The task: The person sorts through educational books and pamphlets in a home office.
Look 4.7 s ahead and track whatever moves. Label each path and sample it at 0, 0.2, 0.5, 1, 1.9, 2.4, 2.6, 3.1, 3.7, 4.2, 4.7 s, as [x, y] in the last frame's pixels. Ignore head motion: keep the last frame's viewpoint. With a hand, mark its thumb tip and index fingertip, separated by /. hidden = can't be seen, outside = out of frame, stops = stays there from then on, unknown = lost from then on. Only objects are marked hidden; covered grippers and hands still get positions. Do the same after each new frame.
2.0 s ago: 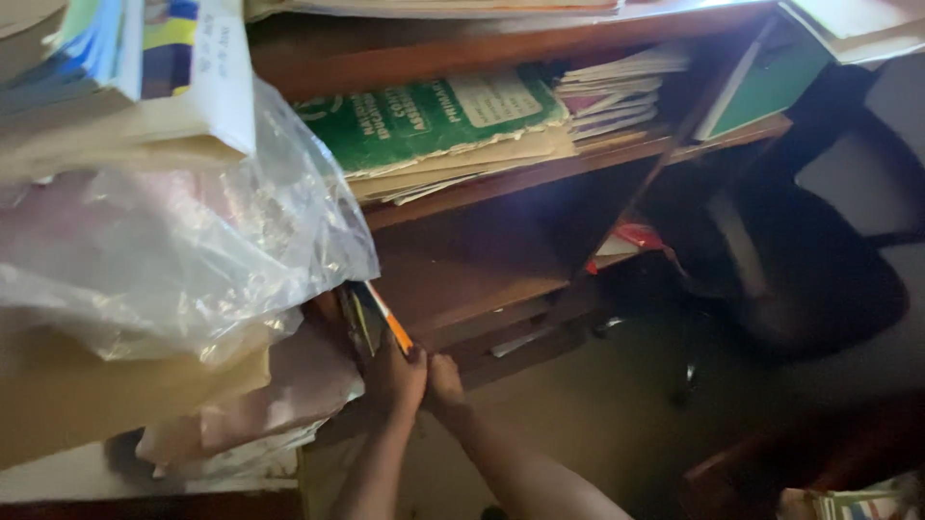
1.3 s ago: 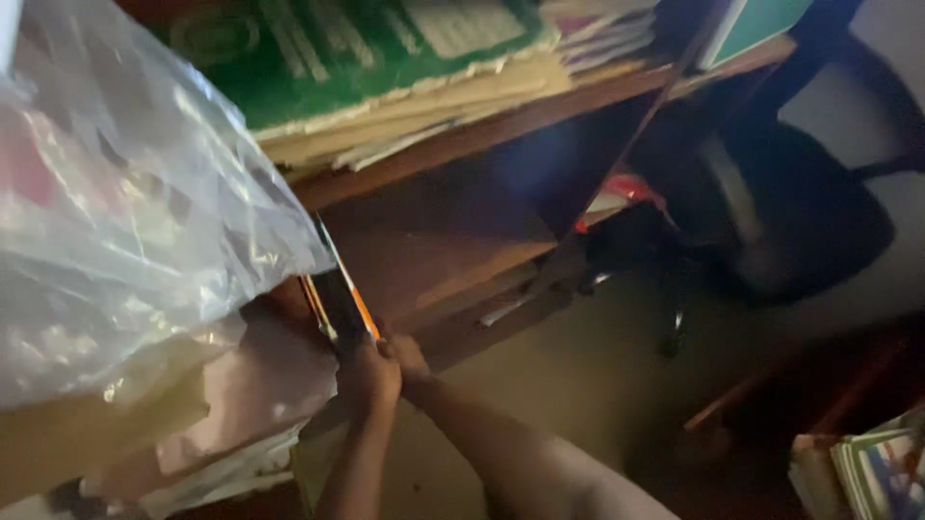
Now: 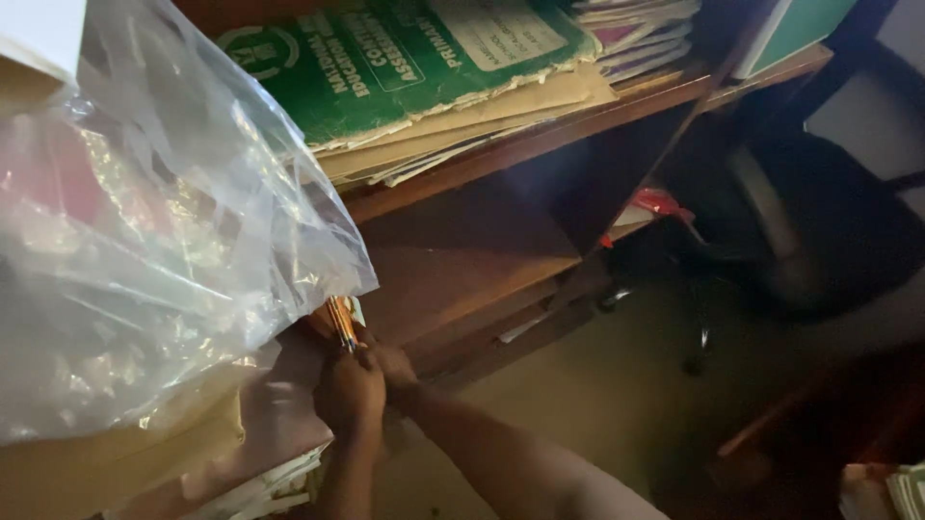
bunch of thin books with orange edges: [341, 321] [344, 327] [341, 320] [307, 347] [307, 347] [307, 347] [307, 347] hidden hidden hidden hidden
left hand: [365, 347]/[353, 362] [374, 347]/[354, 362] [375, 357]/[355, 383] [383, 378]/[300, 369] [551, 355]/[511, 290] outside/[893, 409] outside outside outside outside outside
right hand: [348, 353]/[350, 335] [361, 353]/[353, 345] [353, 375]/[367, 317] [383, 409]/[390, 342] [567, 388]/[579, 320] outside outside outside outside outside outside

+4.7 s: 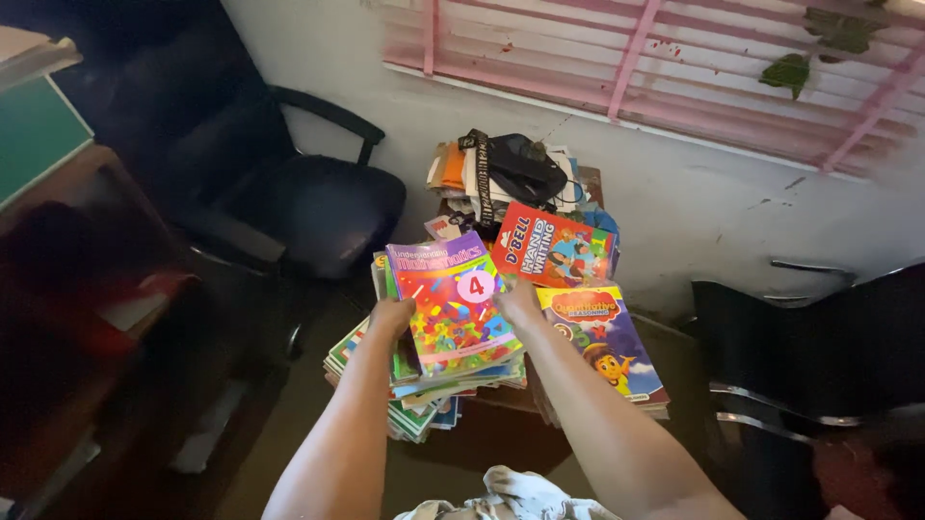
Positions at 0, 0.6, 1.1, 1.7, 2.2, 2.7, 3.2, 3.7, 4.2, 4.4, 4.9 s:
purple Understanding Mathematics 4 book: [454, 302] [446, 247] [446, 256] [405, 300] [384, 308] [423, 294] [439, 245] [528, 209] [587, 259] [577, 294] [566, 316]
left hand: [412, 307]/[408, 311] [398, 267]/[406, 250] [396, 260]/[402, 259] [359, 261]/[396, 257] [350, 272]/[380, 277] [375, 289]/[392, 302] [385, 246]/[409, 266] [465, 244]/[469, 244] [539, 311]/[526, 296] [529, 331]/[519, 327] [530, 349]/[517, 343]
right hand: [491, 297]/[492, 287] [494, 255]/[503, 234] [506, 262]/[493, 253] [460, 263]/[439, 255] [459, 265]/[433, 268] [461, 269]/[442, 269] [489, 303]/[506, 272] [573, 281]/[580, 256] [637, 306]/[630, 290] [619, 322]/[612, 313] [599, 342]/[600, 333]

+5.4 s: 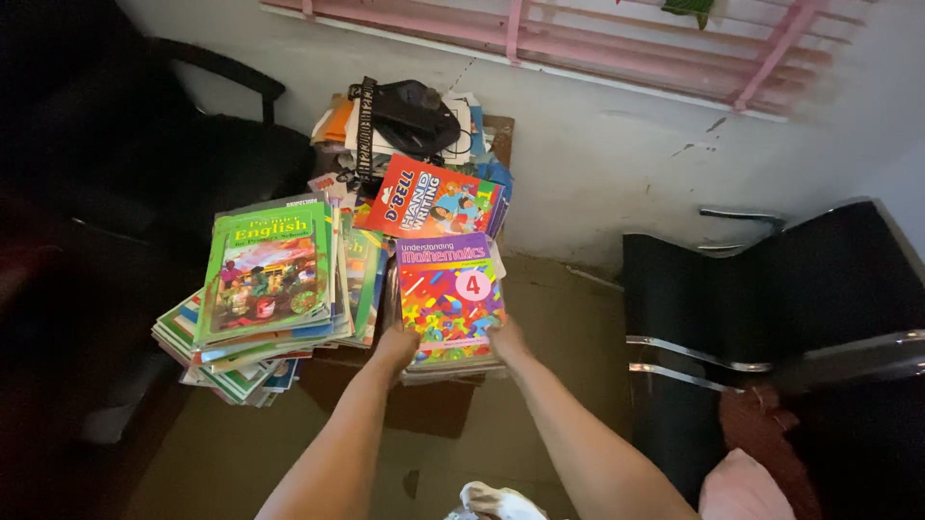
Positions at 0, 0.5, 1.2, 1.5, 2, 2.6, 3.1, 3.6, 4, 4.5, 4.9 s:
purple Understanding Mathematics 4 book: [449, 293] [447, 303] [416, 371] stops
light green Premier English book: [266, 270] [266, 270] [247, 294] [257, 302] [255, 309] [247, 291] [241, 270] [250, 278] [192, 286] [197, 312] [263, 312]
left hand: [416, 335]/[417, 328] [410, 320]/[400, 318] [244, 316]/[220, 309] [227, 330]/[221, 326] [217, 329]/[213, 326] [208, 324]/[204, 309] [212, 314]/[220, 307] [256, 292]/[292, 305] [252, 303]/[280, 310] [246, 322]/[257, 322] [265, 321]/[255, 318]
right hand: [486, 326]/[489, 316] [487, 318]/[511, 303] [326, 297]/[339, 283] [302, 318]/[327, 295] [309, 334]/[340, 315] [331, 306]/[338, 293] [324, 274]/[312, 265] [288, 295]/[284, 274] [288, 291]/[271, 292] [312, 285]/[279, 297] [280, 325]/[295, 285]

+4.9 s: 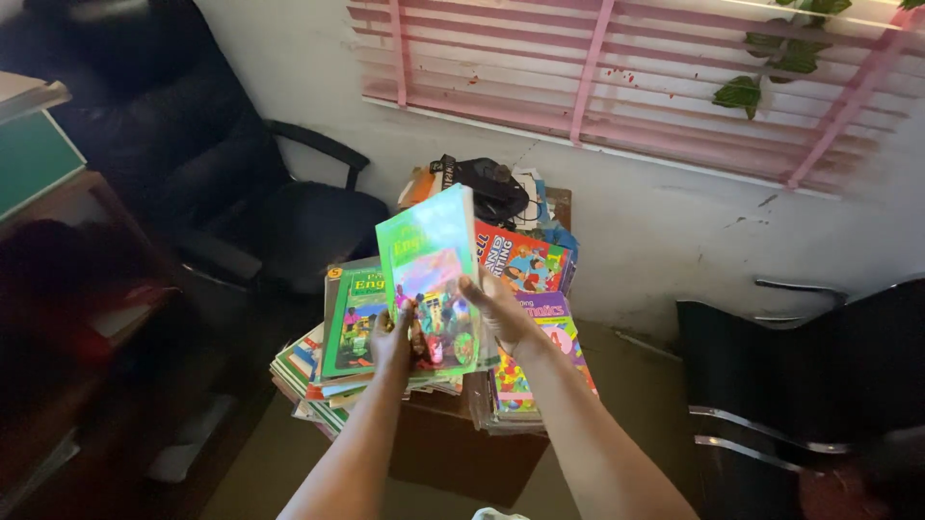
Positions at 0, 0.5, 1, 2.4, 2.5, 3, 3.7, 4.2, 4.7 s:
light green Premier English book: [437, 282] [464, 274] [514, 278] [530, 336] [530, 338] [533, 372] stops
dark green New Premier English book: [364, 318] [364, 318] [364, 318] [364, 318] [364, 318] [364, 318] [378, 332] [385, 340] [390, 347]
left hand: [410, 304]/[389, 310] [395, 299]/[409, 311] [462, 317]/[455, 308] [489, 350]/[473, 341] [499, 361]/[490, 347] [474, 328]/[460, 313] [352, 368]/[327, 351] [341, 369]/[328, 358] [338, 362]/[319, 362]
right hand: [467, 281]/[456, 266] [496, 276]/[489, 262] [549, 276]/[545, 272] [564, 343]/[582, 325] [555, 345]/[570, 331] [539, 331]/[549, 313] [420, 351]/[427, 334] [414, 363]/[425, 347] [427, 363]/[436, 348]

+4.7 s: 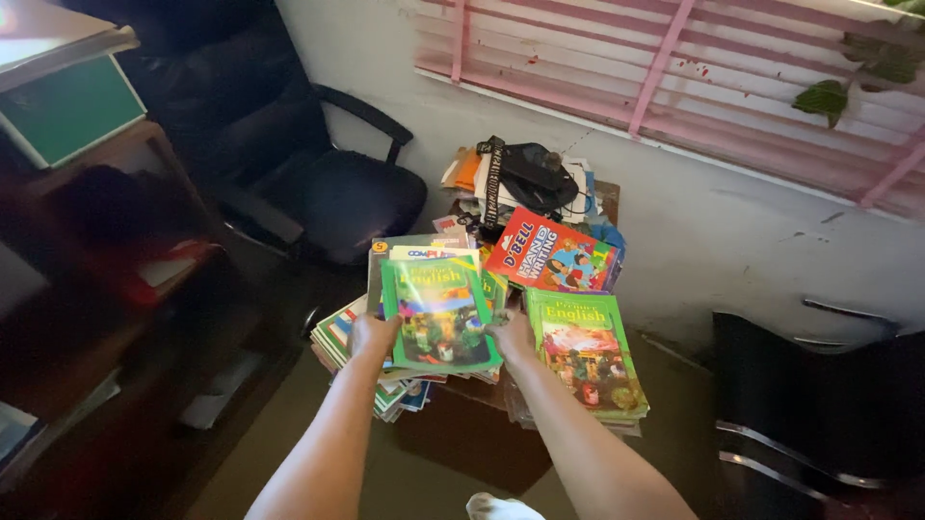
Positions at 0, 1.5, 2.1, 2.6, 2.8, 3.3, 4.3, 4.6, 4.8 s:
dark green New Premier English book: [439, 312] [447, 256] [436, 266] [392, 279] [400, 280] [402, 285] [450, 247] [481, 234] [505, 220]
left hand: [400, 319]/[379, 318] [401, 259]/[399, 270] [396, 262]/[431, 265] [397, 267]/[424, 268] [388, 282]/[414, 284] [378, 307]/[400, 309] [407, 252]/[409, 254] [410, 240]/[431, 244] [459, 270]/[456, 262]
right hand: [484, 329]/[492, 315] [499, 267]/[500, 252] [475, 254]/[458, 254] [464, 267]/[443, 268] [483, 259]/[455, 270] [470, 267]/[450, 276] [511, 275]/[507, 261] [538, 274]/[533, 261] [557, 269]/[553, 256]

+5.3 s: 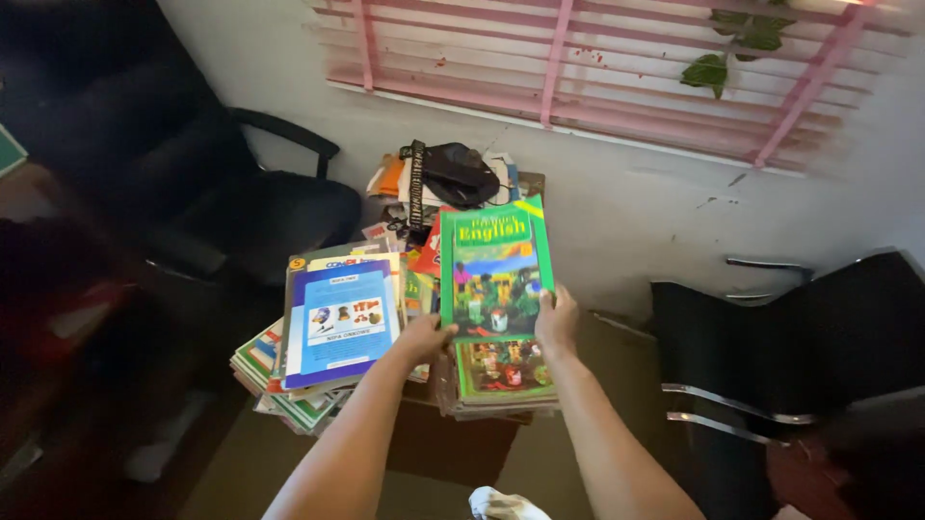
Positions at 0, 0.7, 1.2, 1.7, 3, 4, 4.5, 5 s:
dark green New Premier English book: [496, 270] [498, 323] [494, 327] [488, 325] [525, 350] stops
blue Otolorin 1 book: [341, 322] [341, 322] [341, 322] [341, 322] [342, 358] [269, 316] [277, 325] [300, 333]
left hand: [456, 329]/[445, 339] [456, 363]/[448, 361] [450, 353]/[440, 353] [458, 339]/[451, 335] [414, 383]/[389, 334] [305, 315]/[321, 306] [288, 343]/[303, 322] [303, 343]/[309, 337]
right hand: [542, 290]/[540, 285] [541, 332]/[539, 327] [531, 335]/[548, 320] [503, 333]/[529, 300] [440, 348]/[440, 327] [401, 318]/[399, 308] [390, 329]/[390, 324] [411, 315]/[409, 299]

